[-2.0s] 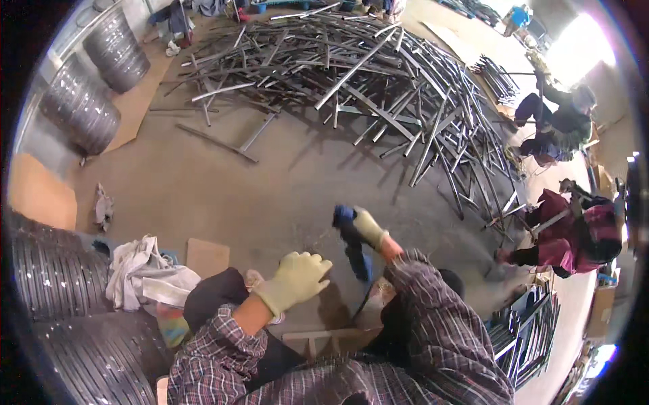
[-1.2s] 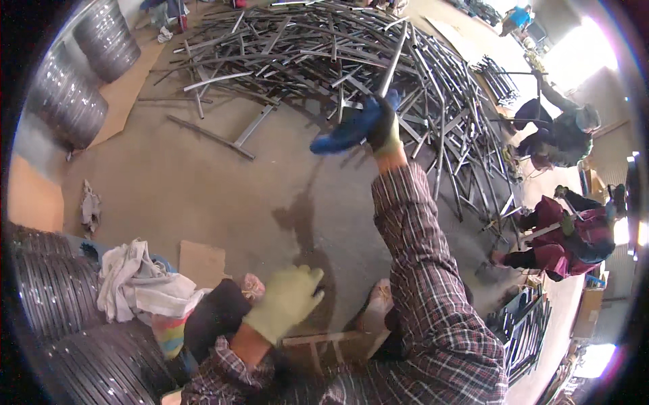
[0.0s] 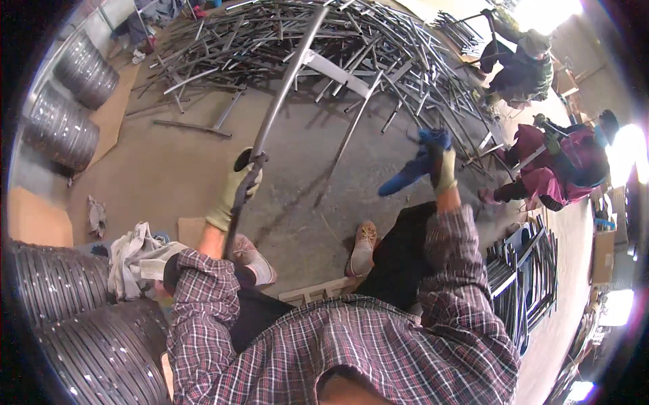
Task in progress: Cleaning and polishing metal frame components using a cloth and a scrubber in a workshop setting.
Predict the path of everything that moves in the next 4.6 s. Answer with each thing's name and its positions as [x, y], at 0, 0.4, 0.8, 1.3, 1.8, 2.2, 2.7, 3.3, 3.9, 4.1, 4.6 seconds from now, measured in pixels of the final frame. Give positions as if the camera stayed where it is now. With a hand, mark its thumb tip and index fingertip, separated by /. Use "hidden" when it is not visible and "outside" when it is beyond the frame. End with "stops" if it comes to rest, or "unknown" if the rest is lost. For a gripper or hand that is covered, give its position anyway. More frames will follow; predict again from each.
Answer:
blue cloth: [416, 167] [395, 156] [383, 148] [382, 151] [424, 88] [431, 94] [417, 97] [413, 103] [419, 106] [425, 109] [415, 111]
H-shaped metal tube frame: [337, 74] [355, 98] [350, 84] [324, 88] [308, 74] [320, 86] [309, 88] [311, 83] [314, 77] [319, 80] [314, 87]
left hand: [256, 161]/[264, 158] [241, 160]/[241, 151] [222, 133]/[217, 116] [216, 132]/[211, 124] [236, 138]/[236, 134] [255, 143]/[254, 137] [246, 145]/[246, 137] [243, 142]/[243, 135] [246, 142]/[245, 135] stops
right hand: [425, 136]/[422, 136] [406, 126]/[405, 127] [412, 122]/[399, 118] [404, 118]/[394, 113] [422, 64]/[418, 66] [430, 60]/[434, 56] [413, 65]/[417, 69] [418, 66]/[417, 66] [429, 64]/[434, 64] [442, 77]/[453, 64] [437, 73]/[444, 60]

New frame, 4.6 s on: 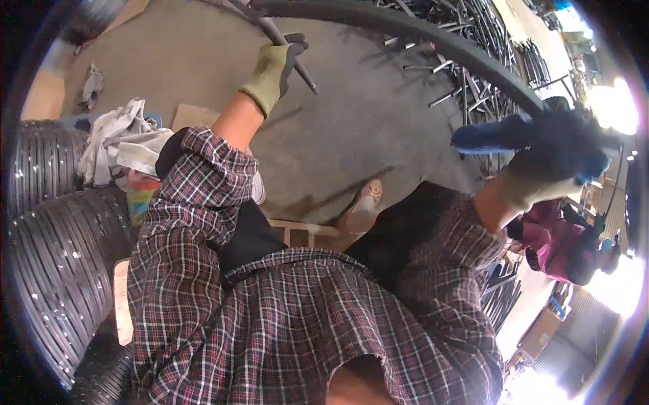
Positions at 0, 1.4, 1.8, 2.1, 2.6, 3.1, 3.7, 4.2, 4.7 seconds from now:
blue cloth: [527, 134] [523, 143] [455, 118] [440, 115] [437, 117] [444, 116] [444, 105] [537, 128] [542, 134]
H-shaped metal tube frame: [416, 28] [415, 36] [436, 22] [432, 41] [426, 32] [416, 34] [399, 35] [409, 6] [407, 7]
left hand: [299, 47]/[301, 41] [296, 45]/[298, 38] [304, 0]/outside [306, 10]/outside [297, 2]/outside outside [290, 11]/[290, 2] [291, 16]/[289, 9] [295, 18]/[294, 12]
right hand: [572, 127]/[579, 120] [558, 113]/[571, 111] [505, 114]/[495, 105] [470, 102]/[458, 91] [477, 105]/[466, 92] [483, 100]/[477, 93] [484, 95]/[479, 97] [560, 101]/[568, 101] [590, 102]/[610, 111]

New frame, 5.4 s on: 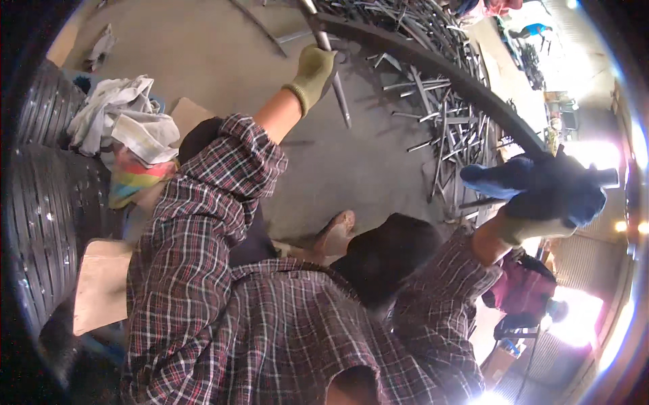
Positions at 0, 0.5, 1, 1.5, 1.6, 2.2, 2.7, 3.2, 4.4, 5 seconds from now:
blue cloth: [532, 180] [455, 181] [431, 186] [428, 180] [436, 172] [515, 183] [448, 176] [436, 180] [404, 180] [452, 179]
H-shaped metal tube frame: [446, 71] [432, 89] [430, 130] [416, 120] [409, 108] [426, 94] [405, 98] [404, 116] [411, 127] [401, 111]
left hand: [335, 52]/[335, 48] [346, 32]/[351, 23] [380, 69]/[398, 60] [355, 63]/[362, 52] [332, 54]/[337, 39] [282, 26]/[289, 15] [313, 40]/[317, 33] [331, 63]/[334, 50] [383, 70]/[407, 53] [305, 41]/[313, 31]
right hand: [561, 158]/[566, 158] [486, 174]/[483, 168] [462, 183]/[457, 179] [456, 173]/[451, 168] [462, 171]/[461, 165] [534, 193]/[533, 184] [484, 177]/[482, 173] [466, 175]/[462, 170] [442, 174]/[435, 167] [475, 180]/[469, 170]

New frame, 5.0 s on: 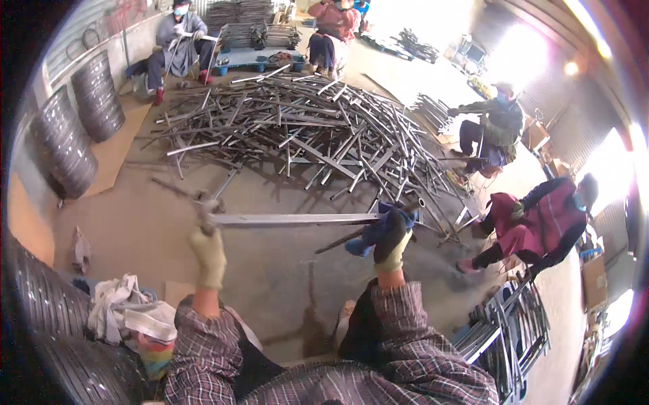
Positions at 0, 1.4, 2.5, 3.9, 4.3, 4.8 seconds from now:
blue cloth: [375, 231] [426, 260] [361, 381] hidden hidden hidden
H-shaped metal tube frame: [296, 219] [309, 206] [306, 182] [365, 244] [379, 243] [370, 233]
steel wool scrubber: hidden hidden [378, 364] [346, 251] [373, 244] [389, 253]
left hand: [210, 215]/[210, 204] [228, 209]/[224, 207] [212, 185]/[195, 191] [318, 241]/[318, 227] [333, 234]/[336, 221] [320, 225]/[322, 212]
right hand: [396, 213]/[388, 209] [446, 244]/[438, 244] [384, 367]/[393, 364] [356, 244]/[351, 219] [365, 250]/[369, 221] [386, 247]/[393, 224]

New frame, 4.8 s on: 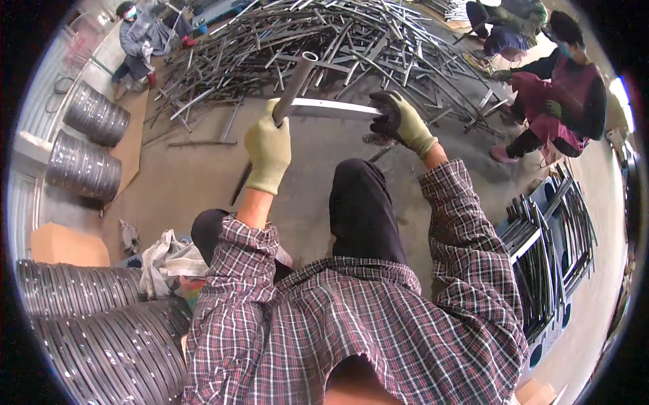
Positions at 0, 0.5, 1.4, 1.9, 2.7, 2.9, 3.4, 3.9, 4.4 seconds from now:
H-shaped metal tube frame: [345, 109] [360, 108] [350, 101] [355, 113] [352, 112] [346, 103] [328, 120] [331, 114] [332, 119]
steel wool scrubber: [381, 130] [420, 96] [372, 97] [332, 105] [349, 117] [374, 112] [374, 118] [401, 102] [409, 112]
left hand: [287, 114]/[283, 101] [301, 112]/[300, 97] [299, 118]/[293, 103] [302, 121]/[299, 102] [297, 114]/[297, 101] [283, 114]/[278, 102] [250, 124]/[248, 118] [250, 129]/[244, 122] [250, 136]/[243, 124]
right hand: [377, 124]/[376, 98] [437, 99]/[437, 81] [388, 97]/[399, 71] [330, 117]/[326, 78] [350, 124]/[348, 90] [363, 125]/[367, 97] [374, 129]/[371, 117] [395, 123]/[381, 100] [404, 125]/[400, 110]

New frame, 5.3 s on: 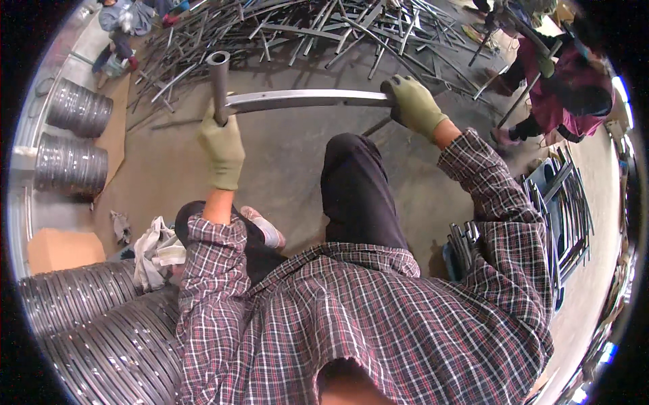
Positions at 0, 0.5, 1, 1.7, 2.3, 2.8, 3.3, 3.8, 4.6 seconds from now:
H-shaped metal tube frame: [316, 97] [323, 96] [336, 100] [326, 82] [332, 91] [336, 91] [337, 89] [365, 89] [362, 88]
steel wool scrubber: [396, 94] [395, 94] [338, 94] [431, 81] [375, 142] [377, 74] [366, 73] [309, 73] [311, 76]
left hand: [233, 110]/[227, 95] [235, 105]/[230, 92] [259, 100]/[257, 83] [231, 106]/[228, 99] [235, 105]/[232, 96] [250, 106]/[245, 93] [257, 105]/[253, 89] [279, 98]/[281, 82] [271, 98]/[266, 86]
right hand: [396, 105]/[387, 89] [391, 106]/[384, 90] [348, 101]/[338, 77] [442, 83]/[443, 68] [369, 154]/[381, 130] [377, 78]/[387, 60] [363, 75]/[372, 61] [330, 78]/[338, 51] [318, 80]/[339, 53]

